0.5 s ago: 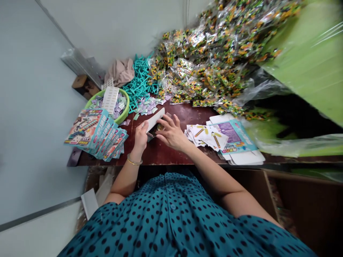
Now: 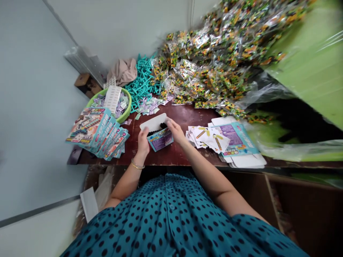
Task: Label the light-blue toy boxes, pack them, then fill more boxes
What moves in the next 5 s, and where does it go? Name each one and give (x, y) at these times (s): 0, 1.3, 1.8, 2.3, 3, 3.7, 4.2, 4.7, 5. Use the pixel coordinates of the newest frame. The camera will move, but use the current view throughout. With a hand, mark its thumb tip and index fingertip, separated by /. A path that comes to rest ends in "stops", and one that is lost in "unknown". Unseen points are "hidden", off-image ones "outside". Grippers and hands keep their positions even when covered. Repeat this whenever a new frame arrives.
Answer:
light-blue toy box: (160, 137) (158, 134) (90, 123) (88, 125) stops
light-blue toy box: (236, 139) (236, 139) (236, 139) (237, 133) (234, 137) (250, 124) (208, 146) (207, 144) (172, 152)
pile of white instruction cards: (208, 138) (208, 138) (208, 138) (208, 138) (204, 131) (205, 132) (201, 133) stops
left hand: (147, 125)/(148, 124) (159, 139)/(155, 131) (98, 128)/(90, 115) (147, 138)/(147, 127) (199, 143)/(204, 133) (209, 144)/(210, 129) (202, 144)/(199, 132) (201, 140)/(192, 128) (166, 138)/(161, 127)
right hand: (167, 120)/(162, 118) (165, 133)/(158, 127) (217, 135)/(217, 130) (221, 147)/(234, 135) (221, 149)/(231, 140) (249, 138)/(244, 137) (219, 145)/(235, 139) (210, 148)/(214, 139) (182, 147)/(182, 138)

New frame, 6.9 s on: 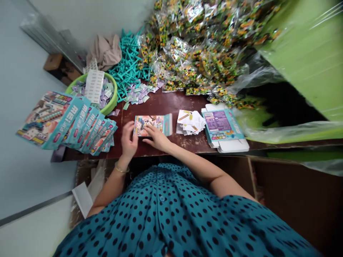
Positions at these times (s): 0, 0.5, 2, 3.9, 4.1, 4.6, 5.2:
light-blue toy box: (153, 125) (149, 122) (145, 125) stops
clear bag of colorful toy parts: hidden hidden hidden (143, 124) (141, 124) (160, 118) (164, 121)
teal plastic toy piece: hidden hidden hidden (145, 72) (151, 102) (162, 117) (165, 121)
left hand: (139, 134)/(137, 125) (166, 134)/(163, 126) (141, 128)/(143, 127) (145, 124)/(144, 123) (145, 122)/(143, 121) (166, 123)/(162, 120) (170, 123)/(167, 121)
right hand: (148, 135)/(145, 124) (185, 118)/(182, 120) (167, 154)/(164, 153) (144, 81)/(147, 83) (152, 104)/(153, 107) (172, 123)/(173, 123) (199, 118)/(196, 107)

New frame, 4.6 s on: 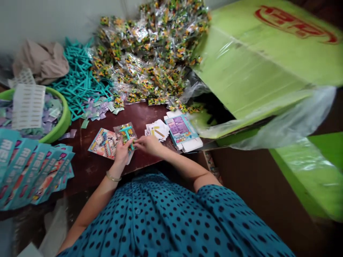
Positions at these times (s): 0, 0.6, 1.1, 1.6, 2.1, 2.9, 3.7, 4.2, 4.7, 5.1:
light-blue toy box: (106, 144) (106, 144) (106, 144) (98, 146) (104, 146) (118, 144) (118, 148) (120, 147) (39, 137) outside
clear bag of colorful toy parts: (126, 135) (131, 137) (123, 136) (119, 145) (124, 140) hidden hidden hidden hidden hidden
teal plastic toy piece: (127, 133) (131, 137) (125, 132) (114, 140) hidden hidden hidden hidden hidden hidden
black plastic toy strips: hidden (152, 117) (133, 138) (121, 146) (124, 138) hidden hidden hidden hidden hidden
left hand: (132, 139)/(129, 136) (136, 138)/(133, 136) (128, 138)/(132, 137) (98, 149)/(104, 145) (112, 149)/(116, 143) (98, 146)/(106, 139) (113, 140)/(118, 136) (118, 152)/(117, 142) (18, 197)/outside outside
right hand: (139, 138)/(139, 137) (161, 129)/(157, 119) (133, 144)/(135, 133) (137, 148)/(134, 135) (134, 142)/(128, 137) (130, 128)/(122, 126) (118, 140)/(110, 137) (128, 144)/(117, 141) (164, 131)/(165, 120) (149, 152)/(146, 147)

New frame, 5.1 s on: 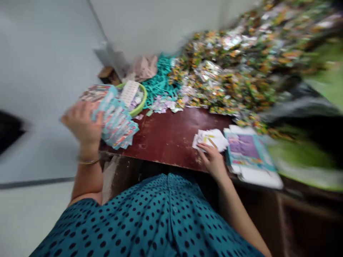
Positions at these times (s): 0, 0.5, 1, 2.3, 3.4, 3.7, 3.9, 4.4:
light-blue toy box: (249, 153) (251, 150) (178, 136) (157, 156) (156, 157) (160, 130) (168, 132) (166, 134)
left hand: (104, 116)/(94, 105) (181, 158)/(184, 154) unknown
right hand: (198, 152)/(195, 147) (232, 159)/(247, 151) (191, 159)/(187, 148) (165, 141)/(162, 138) (165, 149)/(164, 146) (163, 143)/(164, 131) (168, 144)/(167, 135) (213, 146)/(209, 143)

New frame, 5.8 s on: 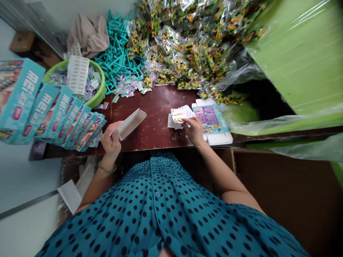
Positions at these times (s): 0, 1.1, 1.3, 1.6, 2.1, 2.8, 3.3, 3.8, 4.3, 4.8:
light-blue toy box: (128, 125) (116, 129) (121, 128) (130, 126) (133, 131) stops
small paper sachet: hidden (140, 92) (141, 114) (153, 146) hidden hidden hidden hidden hidden hidden
clear bag of colorful toy parts: hidden hidden hidden hidden hidden (163, 95) (134, 93) (130, 102) (127, 112) (126, 109)
teal plastic toy piece: hidden hidden hidden hidden hidden hidden hidden hidden (131, 67) (129, 106)
black plastic toy strips: hidden hidden hidden hidden hidden hidden (242, 79) (141, 101) (129, 116) (127, 113)
left hand: (116, 130)/(122, 124) (100, 136)/(106, 128) (107, 136)/(115, 127) (116, 134)/(125, 128) (127, 142)/(134, 135) (150, 99)/(160, 102) (136, 85)/(133, 85) unknown
right hand: (184, 122)/(181, 121) (139, 96)/(140, 89) (136, 127)/(137, 115) (157, 151)/(151, 150) (164, 97)/(160, 92) (169, 101)/(164, 101) (238, 78)/(245, 81) (141, 105)/(145, 111) (130, 71)/(128, 68) (132, 107)/(137, 111)

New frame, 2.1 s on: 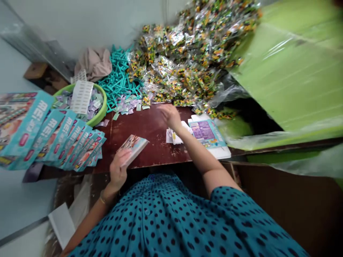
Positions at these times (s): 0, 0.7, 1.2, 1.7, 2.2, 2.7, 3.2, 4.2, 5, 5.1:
light-blue toy box: (132, 149) (133, 147) (133, 147) (133, 147) (133, 147) (133, 147) (133, 147) (139, 134) (145, 151) (145, 150)
clear bag of colorful toy parts: hidden (160, 114) (134, 112) (130, 120) (127, 129) (126, 126) (146, 129) (143, 142) hidden hidden
teal plastic toy piece: hidden hidden hidden hidden (131, 88) (129, 123) (146, 132) (142, 139) hidden hidden
black plastic toy strips: hidden hidden (230, 99) (141, 120) (129, 133) (127, 130) (148, 132) hidden hidden hidden
left hand: (127, 161)/(133, 154) (149, 118)/(158, 120) (136, 105)/(133, 105) unknown
right hand: (162, 115)/(158, 111) (167, 120)/(162, 119) (227, 98)/(233, 101) (141, 124)/(145, 129) (130, 92)/(128, 90) (132, 125)/(136, 128) (151, 136)/(151, 132) (144, 142)/(143, 140) (157, 143)/(150, 137) (155, 145)/(148, 140)

